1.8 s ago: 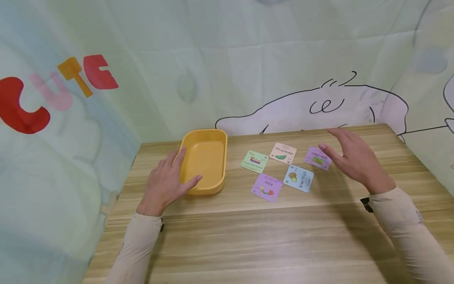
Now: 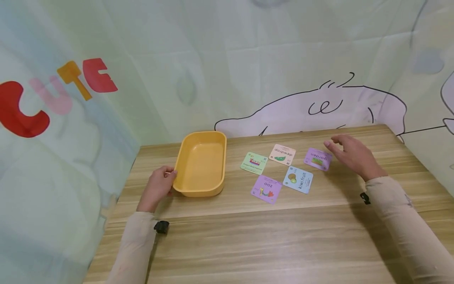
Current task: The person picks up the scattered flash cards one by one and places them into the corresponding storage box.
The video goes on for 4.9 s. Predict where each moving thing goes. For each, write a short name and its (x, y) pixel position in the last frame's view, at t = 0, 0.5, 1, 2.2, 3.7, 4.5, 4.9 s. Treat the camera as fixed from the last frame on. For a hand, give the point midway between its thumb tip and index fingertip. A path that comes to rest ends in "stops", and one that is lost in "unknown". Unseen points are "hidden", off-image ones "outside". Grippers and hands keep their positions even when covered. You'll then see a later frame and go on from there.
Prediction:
right hand: (317, 141) (319, 145) (317, 149) (310, 159) stops

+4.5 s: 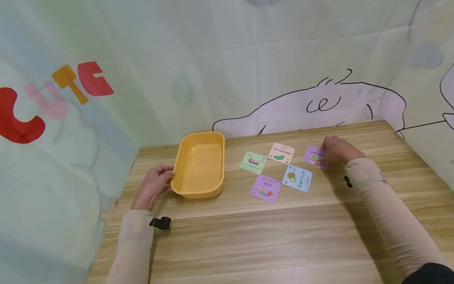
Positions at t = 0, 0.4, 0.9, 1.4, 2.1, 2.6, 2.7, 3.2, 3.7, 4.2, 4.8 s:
right hand: (311, 156) (311, 156) (311, 155) (312, 153) (311, 150) (309, 148) stops

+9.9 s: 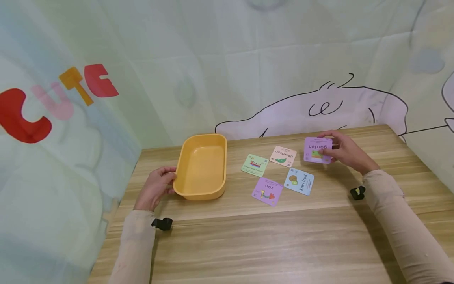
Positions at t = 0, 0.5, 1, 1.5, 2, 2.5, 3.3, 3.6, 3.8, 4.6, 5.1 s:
purple garden flash card: (318, 150) (316, 148) (314, 146) (311, 145) (309, 144) (307, 144) (306, 144) (305, 143) (305, 144) (300, 142) (299, 141)
right hand: (309, 144) (306, 143) (305, 140) (302, 139) (300, 137) (298, 138) (298, 138) (297, 137) (296, 137) (291, 136) (289, 135)

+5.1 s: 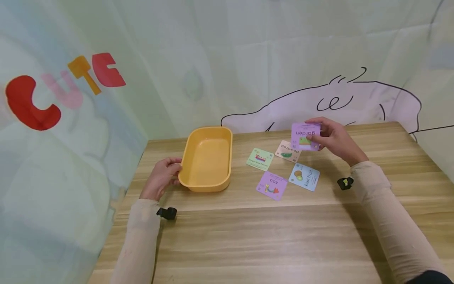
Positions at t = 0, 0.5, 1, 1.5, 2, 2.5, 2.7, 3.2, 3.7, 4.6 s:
purple garden flash card: (306, 136) (304, 136) (302, 137) (298, 136) (295, 135) (289, 136) (287, 136) (282, 136) (277, 136) (269, 137)
right hand: (296, 130) (295, 130) (294, 130) (289, 130) (286, 130) (281, 130) (279, 130) (273, 130) (269, 131) (261, 131)

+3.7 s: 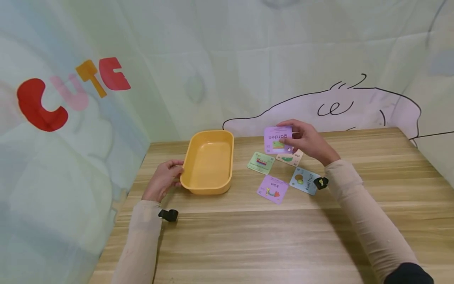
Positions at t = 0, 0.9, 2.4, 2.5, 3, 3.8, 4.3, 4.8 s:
purple garden flash card: (278, 140) (270, 141) (256, 143) (255, 143) (251, 145) (245, 148) (242, 150) (239, 151)
right hand: (270, 134) (262, 135) (247, 136) (246, 137) (242, 139) (236, 143) (233, 144) (230, 145)

